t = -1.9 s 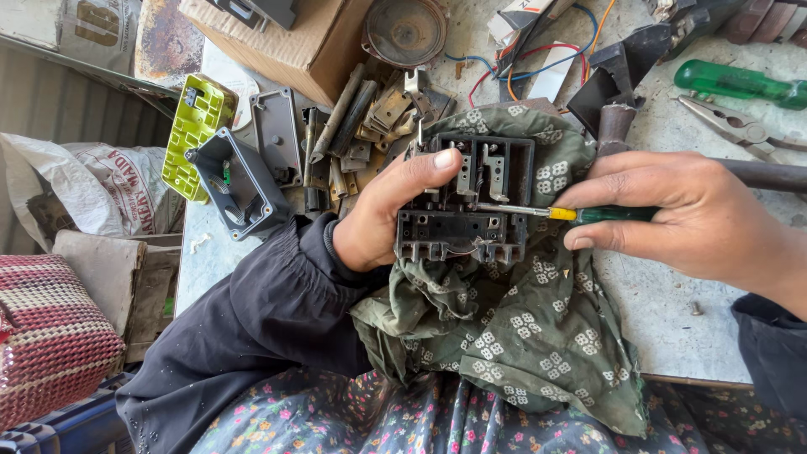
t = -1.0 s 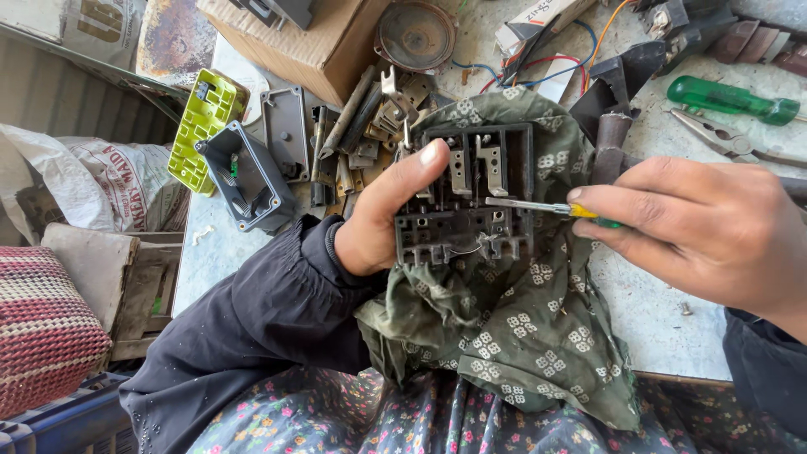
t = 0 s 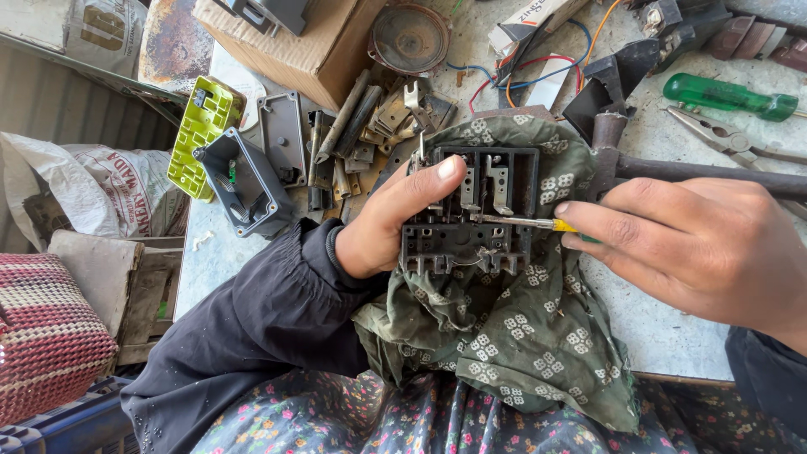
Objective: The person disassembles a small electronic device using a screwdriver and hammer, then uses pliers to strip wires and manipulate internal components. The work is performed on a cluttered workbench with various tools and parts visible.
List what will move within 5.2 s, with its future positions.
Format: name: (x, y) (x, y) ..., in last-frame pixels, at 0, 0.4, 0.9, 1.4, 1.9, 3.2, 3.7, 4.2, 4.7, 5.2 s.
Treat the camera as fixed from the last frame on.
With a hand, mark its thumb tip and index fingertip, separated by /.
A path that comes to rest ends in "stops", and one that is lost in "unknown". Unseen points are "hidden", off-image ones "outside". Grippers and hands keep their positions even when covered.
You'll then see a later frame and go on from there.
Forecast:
black electrical switch block: (469, 209) (472, 210) (461, 221) (459, 188) (451, 179) (469, 211) (475, 242) (478, 242) (478, 252) (478, 244)
green screwdriver with yellow collar: (565, 226) (567, 222) (603, 217) (562, 218) (554, 219) (541, 235) (544, 252) (548, 248) (556, 255) (552, 249)
green patterned cloth: (511, 313) (510, 314) (512, 318) (508, 301) (516, 290) (516, 307) (515, 330) (513, 334) stops
left hand: (450, 161)/(515, 167) (455, 167)/(505, 188) (430, 169)/(499, 176) (436, 181)/(477, 121) (462, 214)/(448, 104) (431, 207)/(493, 129) (479, 216)/(523, 202) (472, 198)/(520, 235) (483, 233)/(533, 208) (472, 213)/(522, 216)
right hand: (589, 250)/(570, 208) (584, 247)/(571, 208) (590, 240)/(593, 199) (568, 241)/(560, 197) (562, 249)/(546, 202) (586, 257)/(535, 211) (560, 277)/(546, 236) (561, 273)/(555, 235) (574, 281)/(561, 238) (564, 276)/(557, 237)

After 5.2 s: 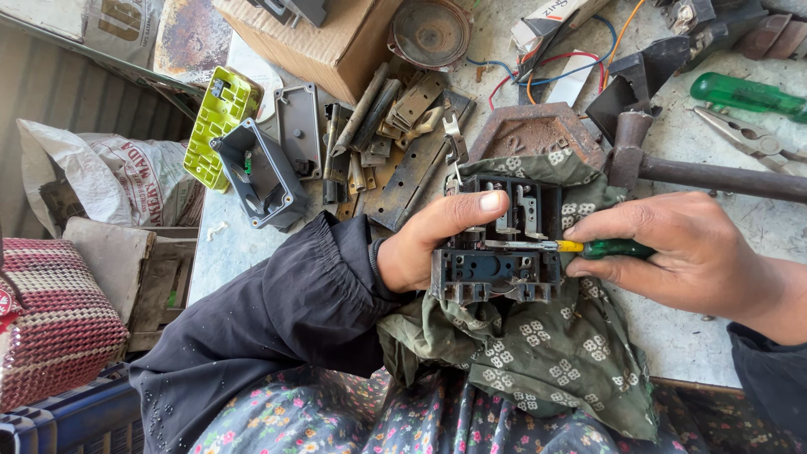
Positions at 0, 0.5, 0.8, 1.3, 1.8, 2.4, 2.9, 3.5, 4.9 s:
black electrical switch block: (498, 240) (496, 244) (495, 236) (473, 196) (487, 168) (525, 172) (580, 228) (561, 201) (515, 111)
green screwdriver with yellow collar: (574, 247) (572, 256) (578, 249) (601, 218) (703, 94) stops
green patterned cloth: (530, 334) (527, 338) (530, 329) (535, 298) (528, 288) (526, 302) (514, 310) (497, 253) (513, 288)
left hand: (495, 208)/(542, 213) (483, 212)/(536, 199) (460, 240)/(531, 179) (489, 285)/(487, 108) (511, 261)/(491, 97) (521, 270)/(524, 137) (524, 241)/(558, 163) (458, 116)/(462, 111) (508, 184)/(452, 57)
right hand: (584, 275)/(578, 235) (580, 285)/(575, 240) (581, 275)/(581, 227) (592, 249)/(598, 195) (686, 115)/(719, 99) (588, 256)/(608, 144) (605, 226)/(575, 208) (637, 183)/(582, 183) (631, 288)/(591, 264)

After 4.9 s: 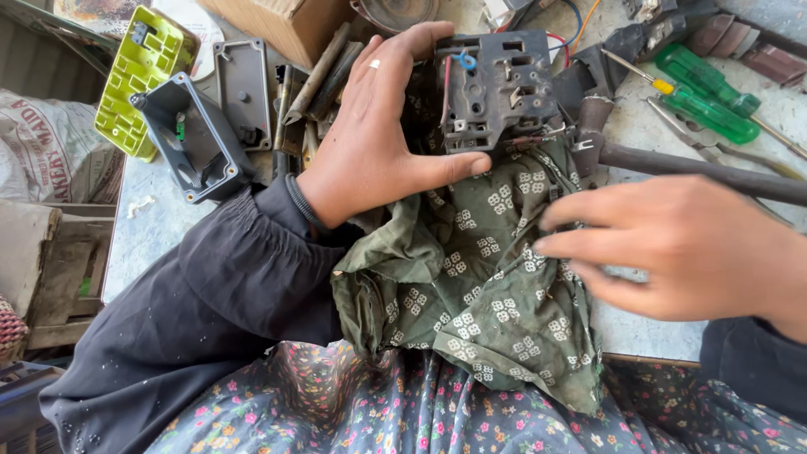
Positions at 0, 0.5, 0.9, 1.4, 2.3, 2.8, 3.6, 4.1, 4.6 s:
black electrical switch block: (496, 91) (501, 93) (506, 96) (513, 103) (496, 102) (481, 122) (482, 118) (483, 131) (471, 128)
rusty claw hammer: (593, 141) (593, 141) (593, 141) (593, 141) (654, 81) (559, 101) (341, 116) (382, 104) (433, 71)
left hand: (483, 167)/(437, 26) (482, 182)/(450, 30) (480, 183)/(453, 31) (477, 183)/(456, 41) (486, 206)/(454, 51) (484, 187)/(458, 60) (488, 185)/(452, 56) (491, 190)/(453, 61) (491, 193)/(432, 28)
right hand: (591, 272)/(556, 250) (589, 227)/(572, 203) (577, 244)/(554, 217) (639, 132)/(650, 92) (702, 108)/(708, 73) (645, 133)/(662, 57) (522, 124)/(486, 47) (537, 134)/(497, 56) (553, 102)/(541, 44)

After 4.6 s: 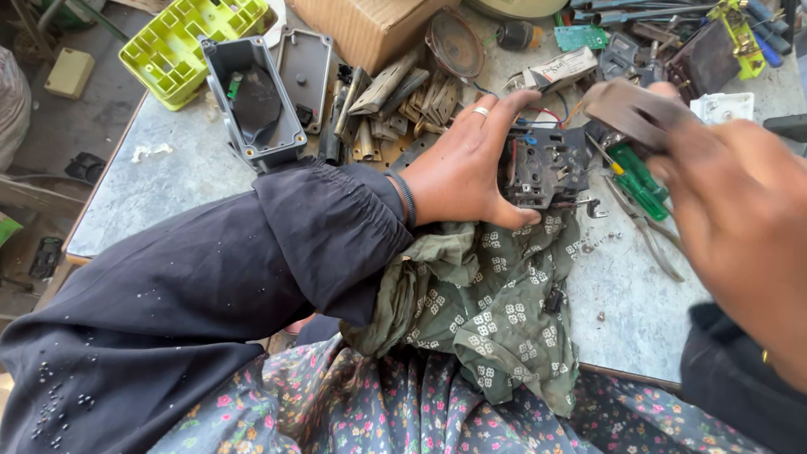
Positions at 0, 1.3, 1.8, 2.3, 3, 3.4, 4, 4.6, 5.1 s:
black electrical switch block: (546, 166) (557, 177) (554, 162) (553, 160) (598, 138) stops
rusty claw hammer: (633, 113) hidden (680, 146) (606, 170) (597, 181) (590, 188) stops
left hand: (532, 221)/(535, 92) (527, 225)/(546, 121) (525, 213)/(552, 102) (522, 215)/(546, 107) (543, 231)/(600, 190) (539, 217)/(571, 214) (540, 269)/(575, 227) (552, 252)/(587, 214) (565, 255)/(573, 235)
right hand: (635, 161)/(644, 124) (659, 179)/(667, 139) (684, 182)/(686, 156) (625, 218)/(629, 189) (621, 210)/(637, 186) (586, 211)/(593, 166) (597, 204)/(603, 177) (579, 262)/(582, 235) (587, 261)/(575, 243)

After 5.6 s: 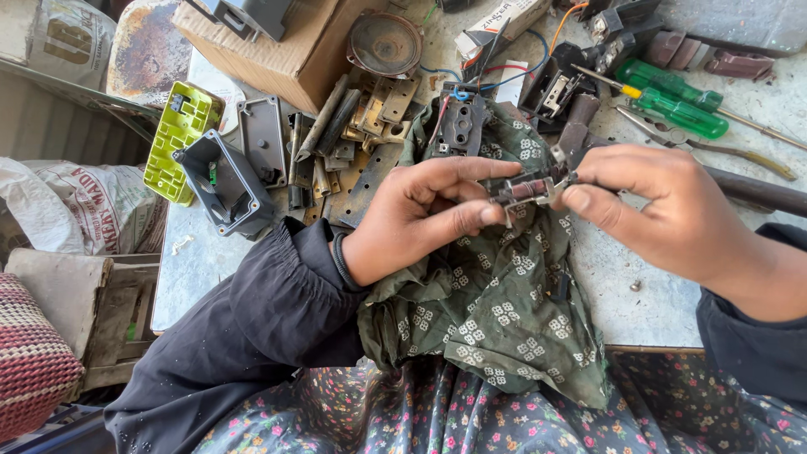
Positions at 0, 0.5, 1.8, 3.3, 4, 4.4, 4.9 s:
green patterned cloth: (485, 290) (485, 290) (485, 290) (485, 290) (461, 284) (474, 298) (468, 296)
small coil with metal bracket: (525, 193) (511, 193) (503, 207) (516, 217) (455, 148) (474, 160) (496, 173)
broken black plastic fragment: (567, 170) (564, 200) hidden hidden hidden (595, 192) (595, 192)
left hand: (489, 218)/(510, 166) (485, 200)/(501, 178) (471, 206)/(496, 165) (510, 265)/(518, 181) (445, 165)/(445, 111) (486, 214)/(499, 160) (478, 192)/(484, 171)
right hand: (568, 200)/(574, 193) (545, 219)/(545, 177) (535, 276)/(528, 175) (540, 224)/(547, 199) (519, 233)/(494, 205) (629, 196)/(638, 140) (684, 169)/(675, 125)

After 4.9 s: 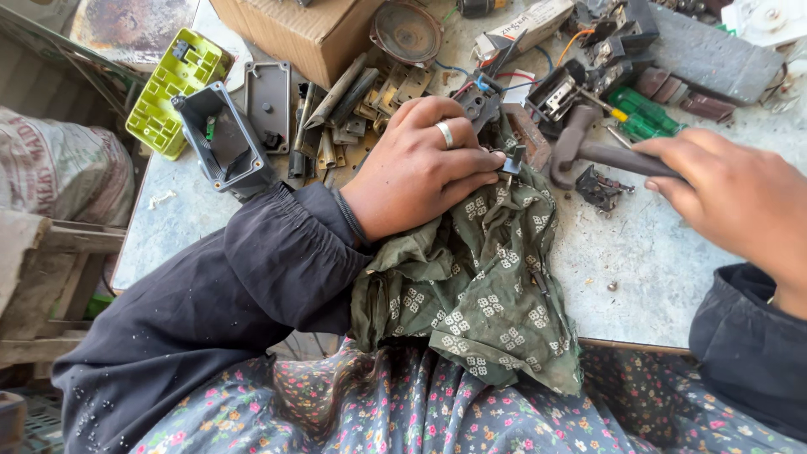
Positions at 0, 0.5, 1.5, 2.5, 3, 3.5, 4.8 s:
green patterned cloth: (467, 275) (467, 275) (467, 275) (467, 275) (467, 275) (467, 275) (472, 256)
rusty claw hammer: (571, 144) (584, 155) (696, 169) (599, 157) (774, 98) (582, 193) (574, 203)
small coil with metal bracket: (508, 164) (501, 162) (503, 154) (504, 153) (502, 149) (497, 152) (504, 145)
left hand: (489, 180)/(498, 160) (469, 181)/(492, 153) (486, 165)/(490, 143) (483, 173)/(483, 156) (481, 165)/(480, 153) (472, 160)/(495, 131) (465, 164)/(466, 144)
right hand: (651, 190)/(647, 153) (632, 241)/(633, 186) (701, 256)/(716, 197) (659, 236)/(648, 188) (676, 239)/(672, 231) (614, 252)/(614, 214) (608, 260)/(601, 217)

